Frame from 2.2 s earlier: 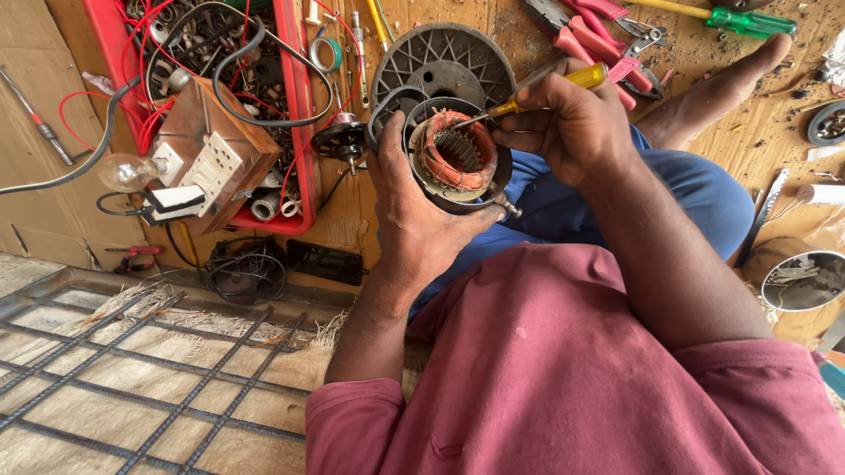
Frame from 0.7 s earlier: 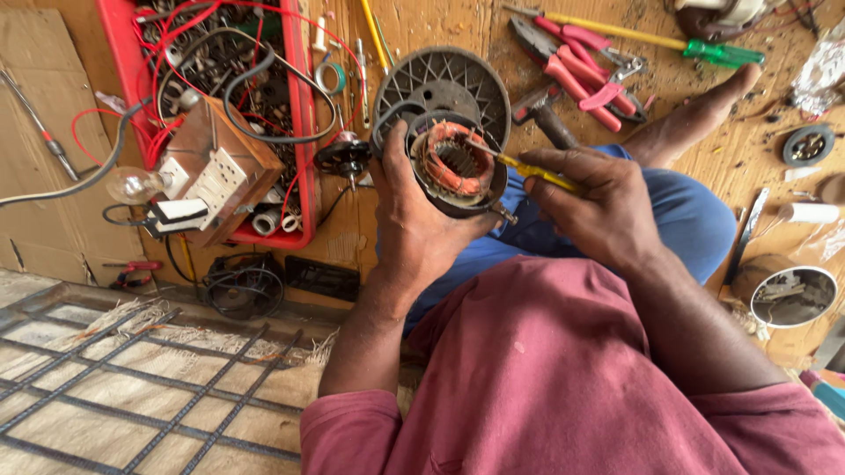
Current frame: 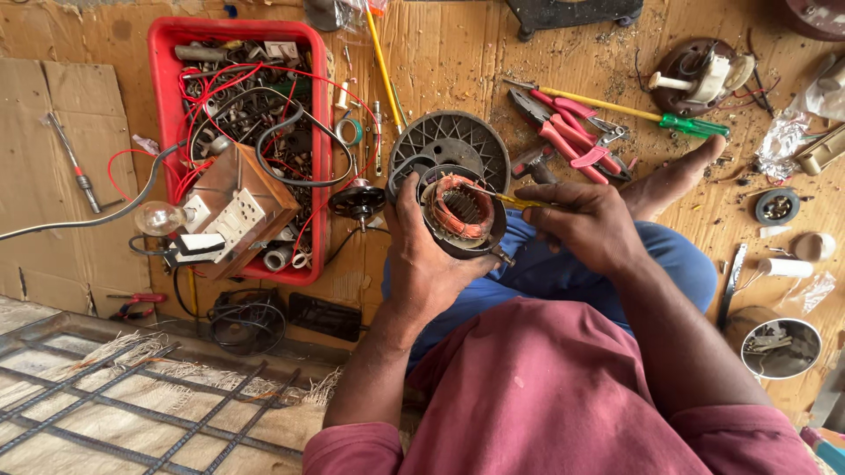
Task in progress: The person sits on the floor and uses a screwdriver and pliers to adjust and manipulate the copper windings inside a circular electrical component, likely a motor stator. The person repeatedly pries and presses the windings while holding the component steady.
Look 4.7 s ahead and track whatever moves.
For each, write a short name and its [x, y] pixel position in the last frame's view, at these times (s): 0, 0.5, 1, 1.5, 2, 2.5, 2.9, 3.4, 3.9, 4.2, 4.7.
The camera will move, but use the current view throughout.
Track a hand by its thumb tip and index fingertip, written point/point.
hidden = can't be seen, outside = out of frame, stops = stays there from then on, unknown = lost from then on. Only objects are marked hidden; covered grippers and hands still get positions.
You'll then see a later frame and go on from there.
motor stator with copper windings in black housing: [462, 210] [469, 200] [465, 192] [458, 190] [473, 166] [468, 164] [455, 164] [463, 164] [476, 168] [480, 162] [481, 158]
small yellow-handled screwdriver: [523, 203] [525, 187] [521, 181] [520, 177] [537, 154] [525, 146] [504, 152] [510, 146] [525, 152] stops
left hand: [498, 257]/[411, 170] [507, 254]/[414, 157] [504, 246]/[412, 148] [496, 244]/[406, 149] [507, 226]/[420, 128] [502, 219]/[417, 124] [491, 213]/[411, 120] [485, 205]/[420, 103] [490, 227]/[437, 111] [496, 224]/[437, 103] [508, 226]/[441, 101]
right hand: [531, 215]/[520, 194] [542, 192]/[529, 177] [539, 186]/[525, 172] [532, 192]/[518, 168] [546, 174]/[536, 146] [544, 166]/[536, 144] [525, 161]/[515, 131] [524, 156]/[516, 140] [540, 163]/[528, 148] stops

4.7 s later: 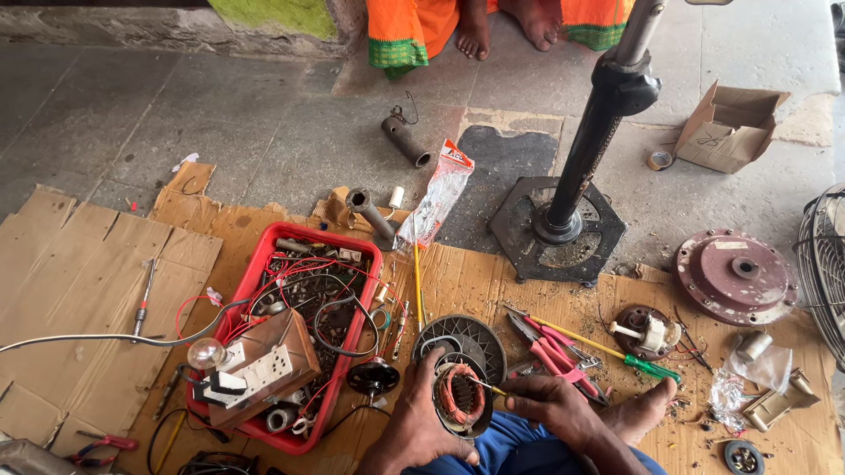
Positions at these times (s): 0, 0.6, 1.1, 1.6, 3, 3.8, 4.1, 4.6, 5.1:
small yellow-handled screwdriver: [499, 391] [498, 391] [502, 395] [509, 393] [513, 397] [513, 402] [516, 399] [528, 388] [536, 391]
left hand: [477, 461]/[437, 345] [473, 459]/[437, 344] [471, 457]/[437, 345] [470, 460]/[437, 348] [477, 463]/[439, 349] [476, 461]/[440, 355] [468, 474]/[436, 359] outside/[433, 361] [464, 462]/[431, 362]
right hand: [509, 403]/[502, 389] [508, 404]/[501, 389] [509, 408]/[503, 389] [522, 407]/[513, 383] [524, 406]/[518, 391] [526, 413]/[521, 398] [530, 411]/[524, 395] [538, 403]/[531, 380] [540, 408]/[539, 387]

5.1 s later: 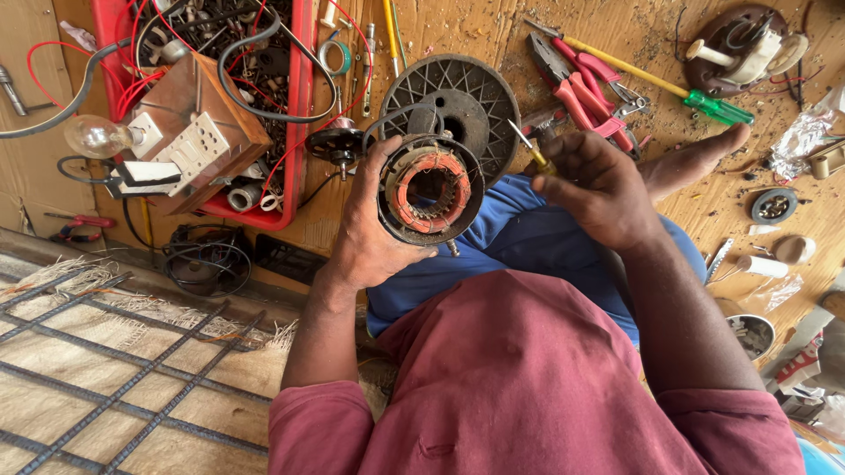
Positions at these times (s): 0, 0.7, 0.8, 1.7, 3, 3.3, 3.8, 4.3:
motor stator with copper windings in black housing: [430, 190] [430, 188] [431, 186] [429, 187] [425, 187] [429, 187] [433, 184] [446, 168]
small yellow-handled screwdriver: [540, 158] [528, 172] [525, 170] [512, 168] [549, 170] [535, 180] [529, 188] [529, 202]
left hand: [443, 247]/[393, 138] [443, 244]/[395, 135] [442, 245]/[395, 135] [433, 240]/[392, 134] [431, 239]/[391, 131] [432, 246]/[395, 130] [436, 245]/[399, 126] [464, 234]/[399, 105]
right hand: [542, 180]/[546, 153] [487, 193]/[485, 177] [488, 194]/[483, 177] [474, 177]/[477, 178] [515, 170]/[513, 159] [501, 189]/[494, 176] [492, 199]/[484, 180] [500, 198]/[488, 176]

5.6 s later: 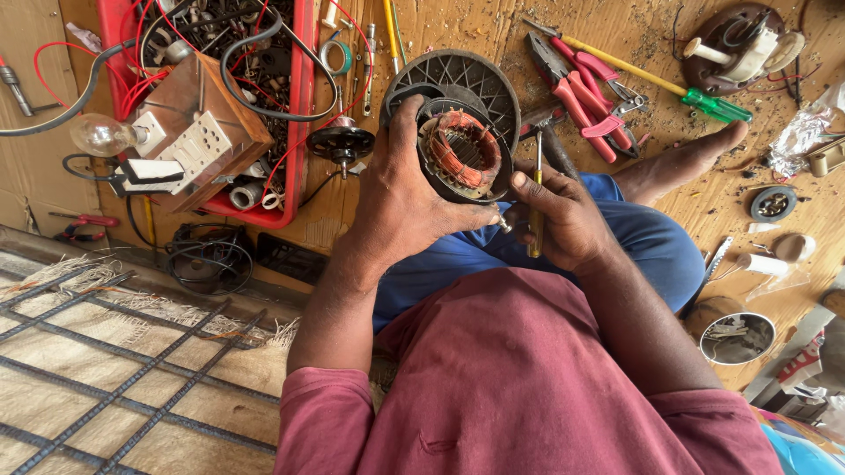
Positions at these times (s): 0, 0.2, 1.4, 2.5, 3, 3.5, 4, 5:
motor stator with copper windings in black housing: [462, 152] [463, 152] [424, 171] [416, 179] [439, 240] [490, 261] [486, 266] [463, 209]
small yellow-handled screwdriver: [537, 195] [537, 193] [501, 198] [501, 191] [533, 251] [553, 262] [542, 269] [534, 240]
left hand: [492, 213]/[420, 93] [494, 212]/[419, 96] [441, 236]/[382, 123] [423, 260]/[386, 120] [421, 330]/[403, 159] [533, 320]/[437, 203] [514, 321]/[427, 214] [466, 243]/[411, 171]
right hand: [518, 177]/[500, 166] [518, 176]/[500, 166] [470, 197]/[463, 184] [447, 234]/[464, 183] [502, 293]/[491, 252] [554, 254]/[536, 262] [550, 255]/[523, 254] [520, 236]/[498, 221]

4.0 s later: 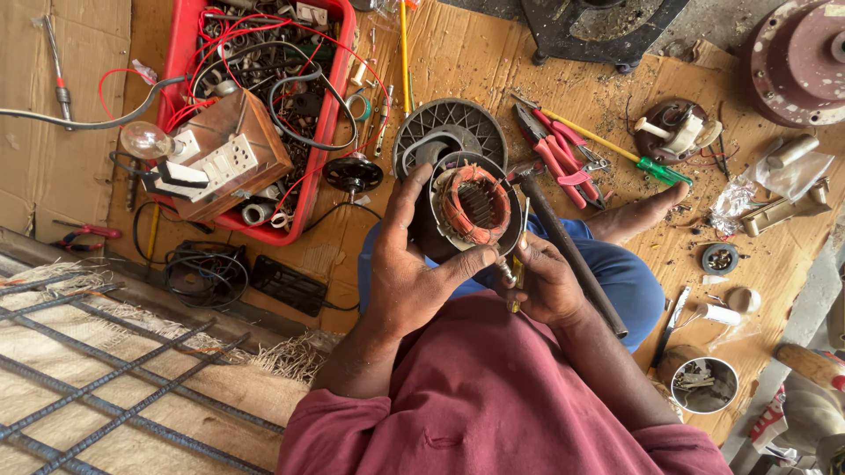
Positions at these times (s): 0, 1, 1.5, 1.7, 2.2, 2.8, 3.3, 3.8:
motor stator with copper windings in black housing: [473, 207] [454, 192] [451, 186] [447, 187] [436, 201] [439, 180] [468, 147] [492, 149]
small yellow-handled screwdriver: [519, 256] [513, 235] [541, 205] [515, 200] [500, 204] [530, 173] [539, 186] [540, 182]
left hand: [493, 254]/[429, 164] [456, 214]/[413, 163] [441, 221]/[409, 158] [437, 225]/[407, 159] [415, 227]/[401, 167] [424, 184]/[424, 136] [471, 136]/[462, 96] [513, 119]/[485, 87]
right hand: [525, 243]/[503, 244] [500, 229]/[482, 220] [544, 219]/[546, 194] [526, 211]/[524, 201] [511, 215]/[509, 204] [548, 180]/[534, 165] [547, 199]/[545, 179] [542, 194]/[543, 174]

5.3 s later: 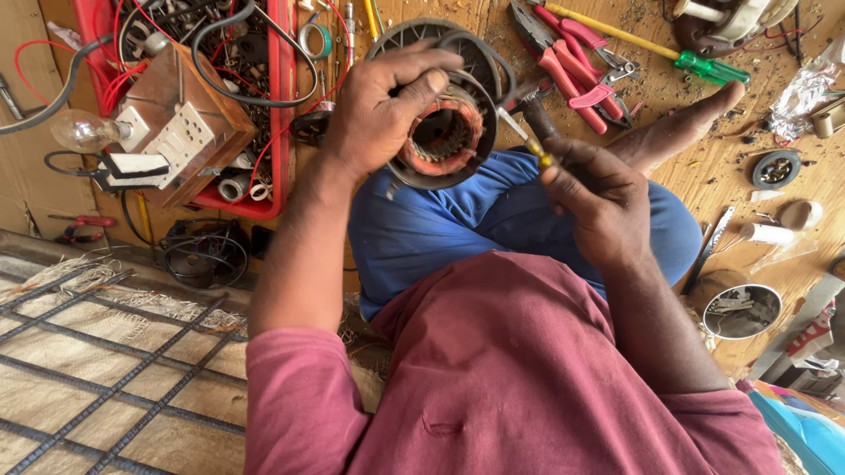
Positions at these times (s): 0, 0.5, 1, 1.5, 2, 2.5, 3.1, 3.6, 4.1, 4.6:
motor stator with copper windings in black housing: [441, 132] [439, 103] [448, 101] [446, 99] [447, 100] [455, 92] [459, 72] [457, 91] [424, 87] [419, 106]
small yellow-handled screwdriver: [540, 156] [518, 166] [509, 162] [508, 157] [507, 154] [521, 162] [669, 114] [670, 67] [648, 70] [648, 70]
combination pliers with salmon-red handles: [558, 58] [558, 58] [558, 58] [558, 58] [558, 58] [558, 58] [558, 58] [558, 58] [556, 54] [634, 73]
left hand: [442, 81]/[453, 63] [443, 38]/[450, 27] [460, 123]/[461, 115] [465, 123]/[464, 114] [466, 121]/[466, 111] [491, 107]/[469, 104] [472, 115]/[462, 103] [439, 100]/[438, 87] [423, 164]/[395, 10] [451, 166]/[365, 49]
right hand: [548, 171]/[549, 143] [533, 184]/[529, 154] [527, 183]/[522, 153] [524, 177]/[520, 149] [525, 175]/[520, 149] [547, 187]/[540, 160] [667, 112]/[679, 84] [607, 82]/[625, 72] [545, 91]/[563, 67] [655, 121]/[646, 135]

